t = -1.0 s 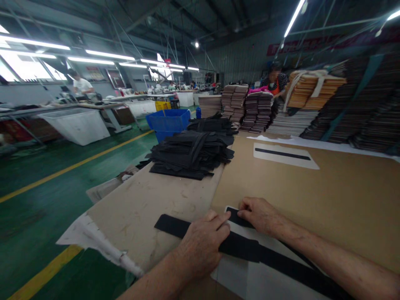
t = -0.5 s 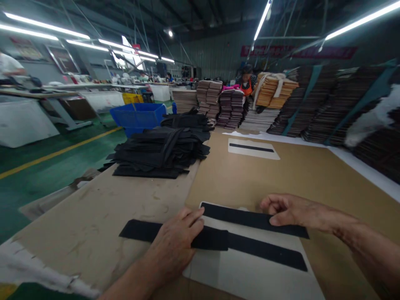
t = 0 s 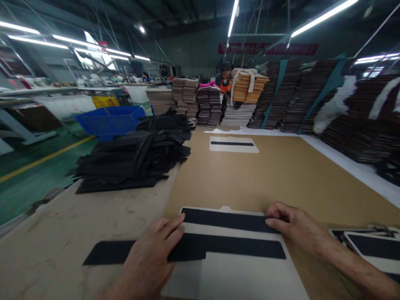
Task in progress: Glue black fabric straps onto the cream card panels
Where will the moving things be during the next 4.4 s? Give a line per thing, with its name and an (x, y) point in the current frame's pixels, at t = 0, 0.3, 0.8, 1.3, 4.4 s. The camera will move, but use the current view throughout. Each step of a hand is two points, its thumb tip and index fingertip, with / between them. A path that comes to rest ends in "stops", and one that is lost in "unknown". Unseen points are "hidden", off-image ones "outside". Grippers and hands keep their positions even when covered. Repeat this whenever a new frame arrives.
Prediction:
black fabric strap: (230, 221) (227, 218) (227, 218) (222, 218) hidden
black fabric strap: (147, 250) (145, 250) (145, 250) (154, 238) (212, 148)
left hand: (163, 256)/(186, 231) (161, 256)/(185, 231) (161, 256)/(184, 231) (183, 237)/(197, 215) (213, 153)/(208, 152)
right hand: (268, 221)/(272, 223) (266, 217)/(270, 218) (267, 217)/(267, 220) (260, 229)/(233, 212) (267, 160)/(264, 161)

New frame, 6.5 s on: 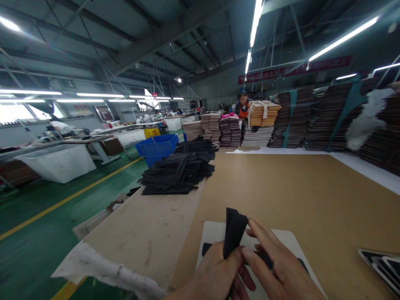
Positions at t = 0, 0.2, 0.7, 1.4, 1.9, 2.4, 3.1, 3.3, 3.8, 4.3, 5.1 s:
black fabric strap: hidden hidden hidden hidden hidden hidden (237, 254) (256, 251) (261, 232) (244, 236) (245, 239)
black fabric strap: (231, 242) (232, 240) (231, 239) (231, 245) (237, 247) (237, 246) (231, 243) (209, 258) (187, 257) (190, 257) (190, 258)
left hand: (246, 248)/(254, 282) (246, 246)/(253, 275) (244, 246)/(251, 267) (251, 240)/(261, 268) (257, 241)/(261, 290) (256, 238)/(263, 289) (256, 253)/(254, 296) (226, 270)/outside (193, 260)/(211, 244) (198, 268)/(212, 248) (201, 263)/(212, 246)
right hand: (247, 253)/(245, 223) (245, 256)/(244, 221) (248, 252)/(245, 220) (247, 242)/(243, 219) (251, 238)/(242, 218) (251, 232)/(243, 216) (243, 241)/(234, 257) (301, 196)/(282, 208) (231, 221)/(237, 224) (217, 226)/(217, 228) (219, 230)/(218, 228)

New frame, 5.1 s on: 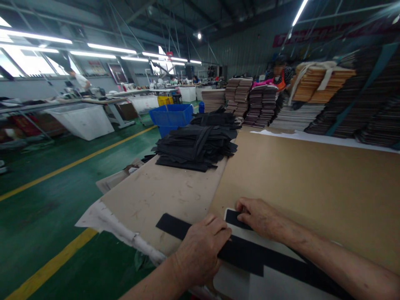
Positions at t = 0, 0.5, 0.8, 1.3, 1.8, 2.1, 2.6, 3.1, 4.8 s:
black fabric strap: (275, 237) (273, 228) (280, 233) (276, 230) (276, 230) (272, 229) (272, 229) (272, 229) hidden
black fabric strap: (208, 242) (204, 238) (201, 235) (196, 232) (196, 231) (202, 228) (205, 227) (194, 229) hidden
left hand: (219, 250)/(234, 236) (215, 248)/(229, 235) (213, 243)/(230, 232) (208, 243)/(228, 230) (209, 241)/(228, 230) (221, 239)/(241, 219) (224, 236)/(242, 219) (209, 239)/(228, 222) unknown
right hand: (241, 218)/(240, 216) (267, 231)/(258, 219) (332, 253)/(331, 252) (335, 245)/(338, 247) (333, 245)/(335, 247) (339, 254)/(307, 239) (349, 265)/(305, 231) (394, 285)/(341, 243) unknown

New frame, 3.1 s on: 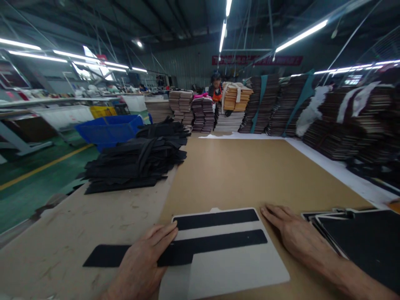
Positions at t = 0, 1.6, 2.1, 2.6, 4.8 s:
cream card panel: (221, 252) hidden outside outside (398, 254)
black fabric strap: (216, 219) hidden outside outside (362, 226)
black fabric strap: (139, 254) hidden (197, 206) (373, 264) (346, 167)

